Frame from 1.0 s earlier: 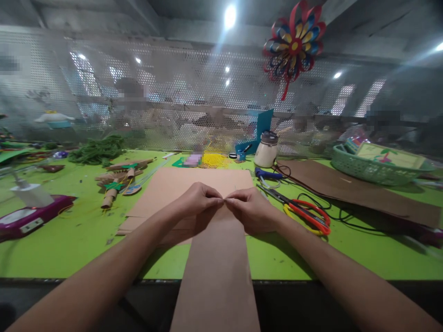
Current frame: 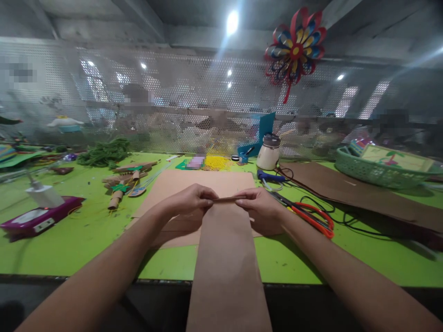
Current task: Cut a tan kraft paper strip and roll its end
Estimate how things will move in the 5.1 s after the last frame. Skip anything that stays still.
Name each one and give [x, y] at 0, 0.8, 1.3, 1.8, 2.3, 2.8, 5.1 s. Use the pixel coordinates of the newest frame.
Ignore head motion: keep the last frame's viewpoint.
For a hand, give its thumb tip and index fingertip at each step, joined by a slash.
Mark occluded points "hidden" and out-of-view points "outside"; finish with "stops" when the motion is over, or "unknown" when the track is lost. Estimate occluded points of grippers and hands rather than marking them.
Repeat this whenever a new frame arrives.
tan kraft paper strip: [227, 261] [237, 262] [236, 261] [236, 248] [230, 241] [223, 242] [222, 234]
left hand: [214, 206]/[220, 206] [228, 205]/[223, 215] [230, 206]/[223, 214] [226, 198]/[229, 199] [221, 196]/[224, 198] [221, 195]/[226, 198] unknown
right hand: [237, 205]/[231, 201] [233, 206]/[225, 202] [237, 211]/[229, 194] [237, 197]/[236, 201] [239, 195]/[238, 203] [239, 196]/[236, 200] [231, 208]/[244, 218]

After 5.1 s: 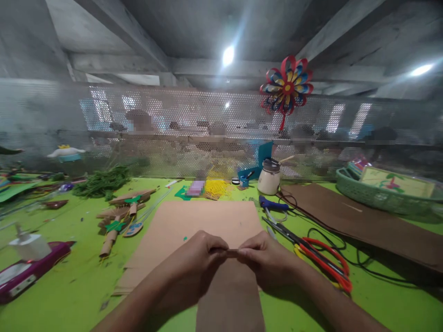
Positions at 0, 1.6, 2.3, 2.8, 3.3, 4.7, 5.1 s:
tan kraft paper strip: [230, 293] [230, 297] [234, 290] [237, 294] [236, 300] [231, 321] outside
right hand: [240, 257]/[255, 269] [241, 257]/[250, 269] [242, 251]/[254, 262] [239, 254]/[244, 264] [239, 254]/[249, 263] [247, 258]/[245, 260] [241, 257]/[237, 262]

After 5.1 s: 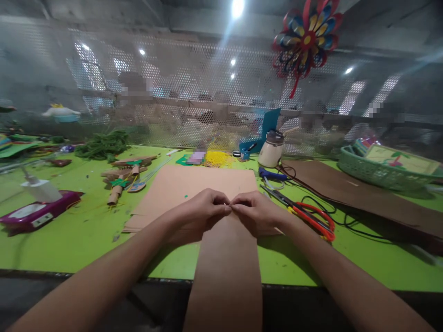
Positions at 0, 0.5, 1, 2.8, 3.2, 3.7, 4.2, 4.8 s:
tan kraft paper strip: [227, 266] [223, 258] [234, 260] [231, 257] [229, 251] [223, 251] [230, 252] [250, 255]
left hand: [235, 212]/[233, 214] [225, 203]/[225, 205] [224, 209]/[222, 206] [230, 204]/[231, 210] [227, 200]/[227, 209] [226, 201]/[229, 204] [222, 202]/[219, 210] [229, 202]/[236, 205]
right hand: [235, 209]/[230, 213] [237, 205]/[233, 202] [239, 205]/[230, 203] [238, 197]/[236, 194] [240, 197]/[236, 190] [240, 201]/[236, 202] [240, 201]/[242, 205] [238, 203]/[237, 206]

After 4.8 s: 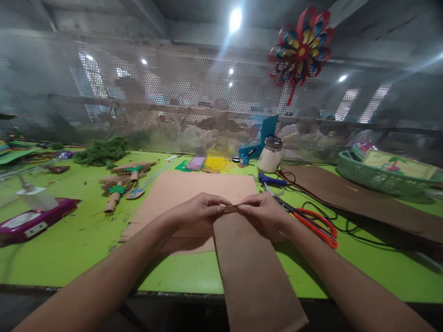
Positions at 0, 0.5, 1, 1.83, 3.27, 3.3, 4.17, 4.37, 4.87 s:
tan kraft paper strip: [252, 266] [250, 266] [259, 268] [254, 269] [229, 245] [230, 245] [229, 259] [215, 268] [219, 257]
left hand: [230, 210]/[237, 212] [225, 216]/[220, 224] [226, 218]/[224, 221] [215, 227]/[230, 227] [222, 206]/[221, 217] [223, 207]/[221, 217] [236, 220]/[240, 225] [228, 198]/[234, 208] [218, 201]/[217, 204]
right hand: [238, 210]/[237, 213] [239, 210]/[239, 215] [241, 209]/[244, 210] [240, 213]/[242, 215] [235, 203]/[234, 214] [235, 203]/[234, 213] [239, 214]/[236, 213] [234, 220]/[237, 224] [237, 212]/[234, 217]

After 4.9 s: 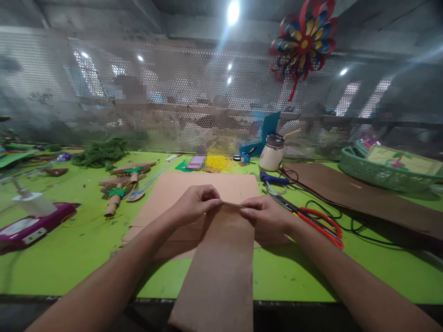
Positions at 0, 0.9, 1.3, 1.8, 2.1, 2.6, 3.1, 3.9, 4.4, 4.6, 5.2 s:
tan kraft paper strip: [223, 261] [230, 268] [237, 271] [234, 272] [232, 268] [228, 251] [233, 257] [230, 256] [229, 259] [232, 261] [231, 267]
left hand: [221, 203]/[219, 206] [222, 213]/[226, 213] [231, 213]/[227, 217] [235, 218]/[236, 225] [230, 215]/[230, 218] [227, 212]/[226, 223] [231, 213]/[228, 222] [219, 211]/[230, 214] [229, 210]/[228, 217] [230, 212]/[225, 221] [218, 215]/[217, 223]
right hand: [240, 214]/[238, 219] [240, 216]/[231, 207] [239, 218]/[232, 212] [243, 223]/[231, 208] [236, 209]/[231, 205] [234, 209]/[229, 208] [236, 206]/[235, 214] [239, 210]/[237, 211] [239, 211]/[238, 214] [238, 212]/[237, 216] [239, 216]/[246, 227]

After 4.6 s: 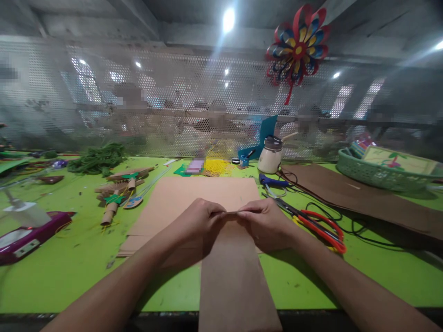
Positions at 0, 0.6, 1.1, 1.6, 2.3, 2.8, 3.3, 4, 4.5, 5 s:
tan kraft paper strip: [234, 268] [233, 275] [235, 276] [236, 282] [235, 282] [249, 280] [217, 272] [220, 273] [228, 273] [238, 276]
left hand: [230, 217]/[225, 226] [218, 221]/[218, 229] [218, 217]/[214, 225] [232, 222]/[231, 227] [224, 221]/[222, 228] [234, 226]/[236, 230] [228, 210]/[234, 213] [224, 215]/[221, 219] [223, 219]/[222, 219] [224, 223]/[224, 221]
right hand: [239, 217]/[238, 222] [240, 221]/[247, 232] [240, 218]/[245, 226] [236, 221]/[238, 229] [238, 222]/[242, 230] [242, 232]/[230, 218] [242, 222]/[239, 227] [236, 220]/[242, 226] [237, 219]/[238, 220] unknown

